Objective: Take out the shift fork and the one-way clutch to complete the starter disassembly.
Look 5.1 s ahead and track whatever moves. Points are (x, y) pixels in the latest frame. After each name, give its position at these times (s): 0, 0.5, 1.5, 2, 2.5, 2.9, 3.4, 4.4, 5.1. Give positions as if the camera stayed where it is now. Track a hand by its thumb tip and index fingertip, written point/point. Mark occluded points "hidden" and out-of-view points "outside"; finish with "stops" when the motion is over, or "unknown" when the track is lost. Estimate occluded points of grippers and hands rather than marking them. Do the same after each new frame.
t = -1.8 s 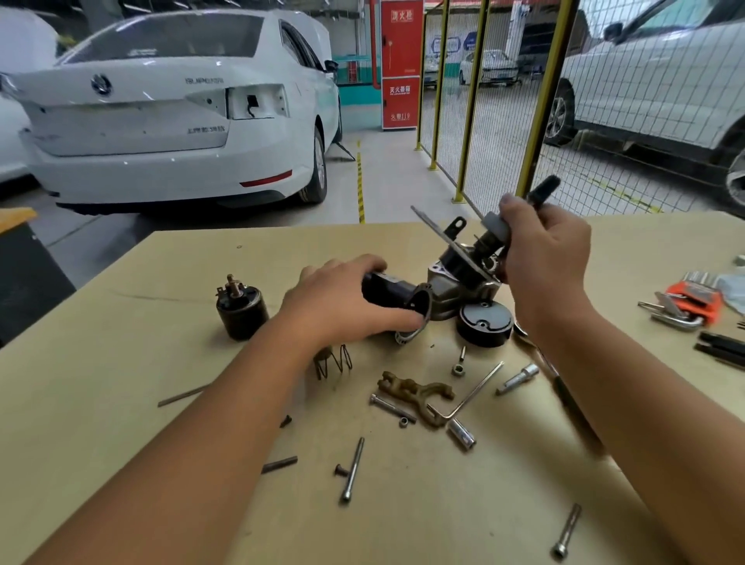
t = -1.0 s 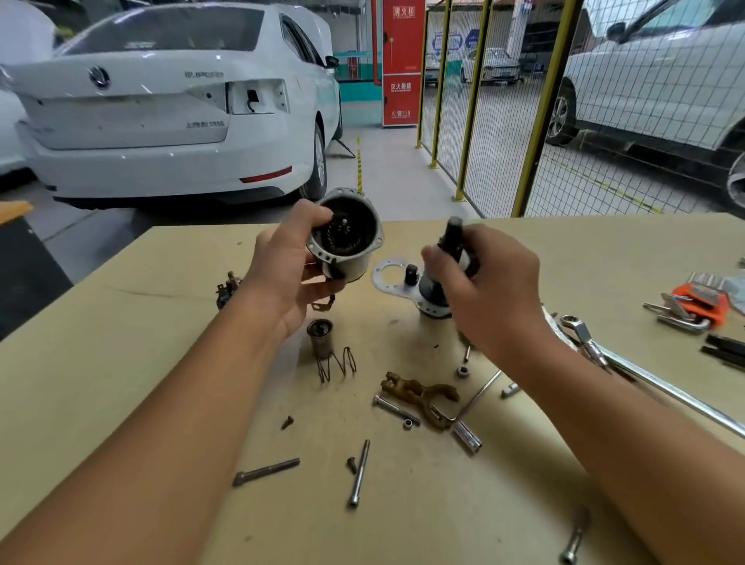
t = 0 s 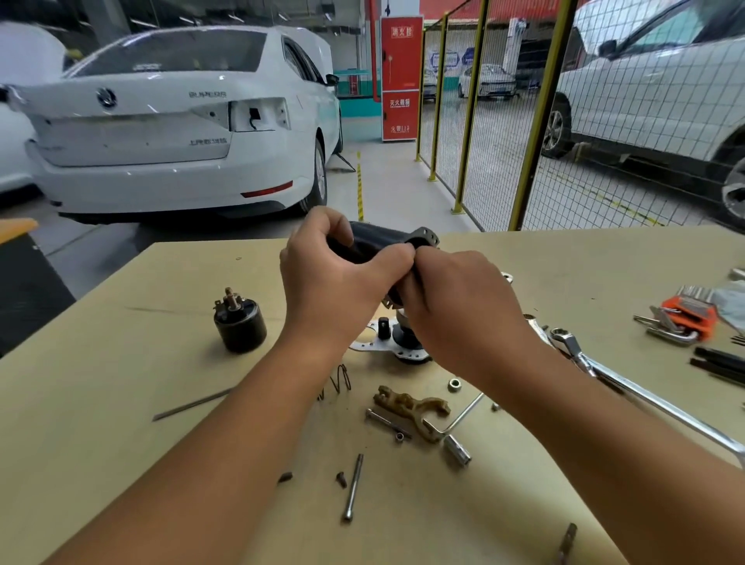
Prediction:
black cylindrical starter motor housing: (375, 241) (380, 280) (356, 243) (367, 242) (368, 241) (357, 231) (386, 282) (405, 309) (436, 340)
left hand: (413, 244)/(356, 244) (368, 227)/(355, 261) (368, 194)/(382, 210) (388, 215)/(383, 220) (391, 211)/(385, 215) (405, 264)/(354, 188) (425, 301)/(390, 229) (475, 331)/(411, 265) (504, 360)/(450, 313)
right hand: (401, 257)/(410, 283) (404, 267)/(417, 304) (377, 289)/(384, 306) (392, 297)/(379, 313) (397, 289)/(377, 302) (416, 247)/(413, 258) (407, 278)/(382, 232) (649, 335)/(663, 328) (704, 316)/(706, 314)

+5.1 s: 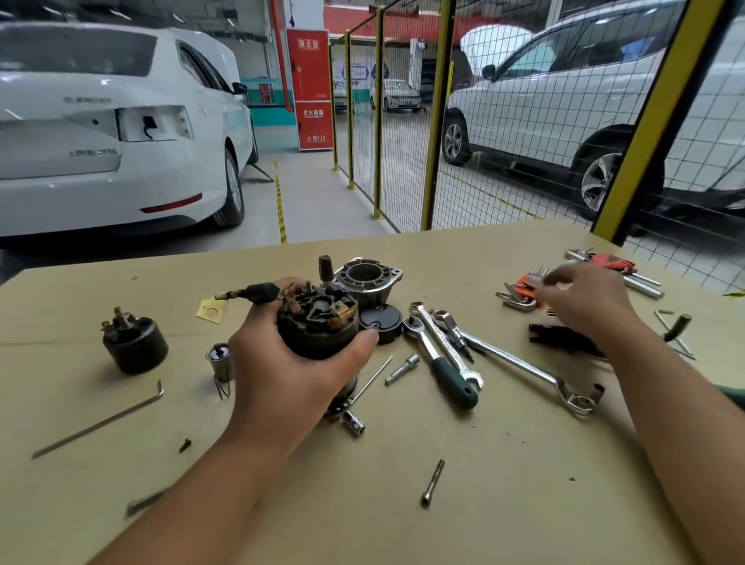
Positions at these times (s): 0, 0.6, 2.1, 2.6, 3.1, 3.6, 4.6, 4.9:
black cylindrical starter motor housing: (318, 326) (367, 328) (419, 381) (409, 374) (343, 346) (371, 370) (364, 352) (379, 355)
ratchet wrench with dark green handle: (439, 363) (439, 363) (474, 242) (443, 264) (471, 334) (468, 362) (461, 441) (461, 441)
left hand: (372, 335)/(329, 302) (427, 342)/(373, 298) (459, 409)/(435, 340) (446, 402)/(418, 347) (392, 351)/(358, 314) (424, 372)/(389, 342) (361, 379)/(351, 312) (374, 391)/(369, 319)
right hand: (538, 287)/(541, 285) (612, 301)/(619, 292) (471, 158)/(485, 184) (422, 182)/(465, 234) (431, 296)/(445, 306) (417, 361)/(409, 338) (356, 403)/(345, 337) (383, 401)/(362, 329)

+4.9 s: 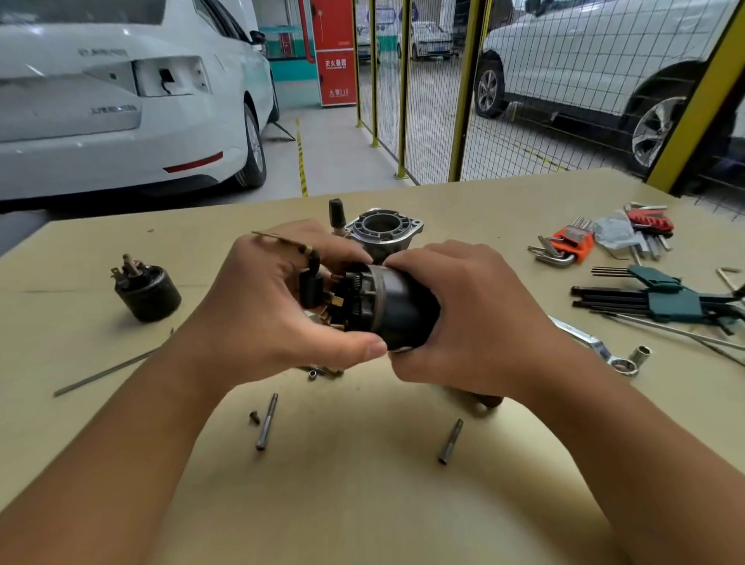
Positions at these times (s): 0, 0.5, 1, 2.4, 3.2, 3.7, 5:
black cylindrical starter motor housing: (390, 305) (400, 300) (433, 259) (407, 287) (392, 318) (401, 327) (398, 329)
green and yellow screwdriver: (698, 337) (698, 337) (698, 337) (698, 337) (698, 337) outside hidden
left hand: (382, 344)/(378, 264) (383, 318)/(363, 252) (396, 281)/(357, 271) (382, 273)/(401, 264) (457, 334)/(402, 274) (461, 346)/(404, 274) (446, 360)/(403, 296)
right hand: (393, 356)/(373, 278) (389, 354)/(385, 292) (389, 303)/(426, 225) (373, 325)/(395, 245) (511, 227)/(510, 264) (724, 356)/(742, 336) unknown

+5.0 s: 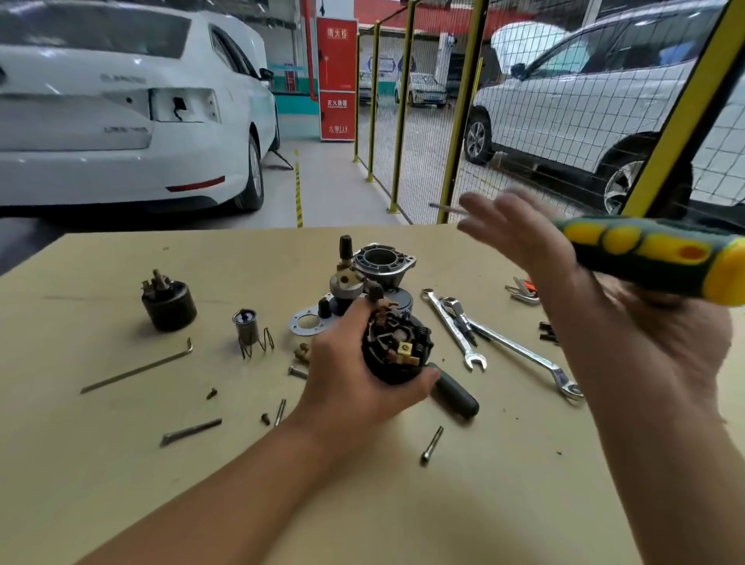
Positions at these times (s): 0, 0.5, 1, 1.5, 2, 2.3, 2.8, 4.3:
black cylindrical starter motor housing: (396, 346) (377, 325) (353, 312) (341, 297) (327, 292) (322, 291) (326, 295) (239, 296)
green and yellow screwdriver: hidden (557, 259) (555, 207) (505, 164) (432, 97) (394, 69) (397, 84) (440, 298)
left hand: (434, 373)/(401, 318) (408, 336)/(371, 285) (378, 331)/(349, 290) (366, 313)/(334, 271) (352, 307)/(318, 269) (355, 315)/(328, 284) (360, 317)/(330, 288) (225, 238)/(239, 261)

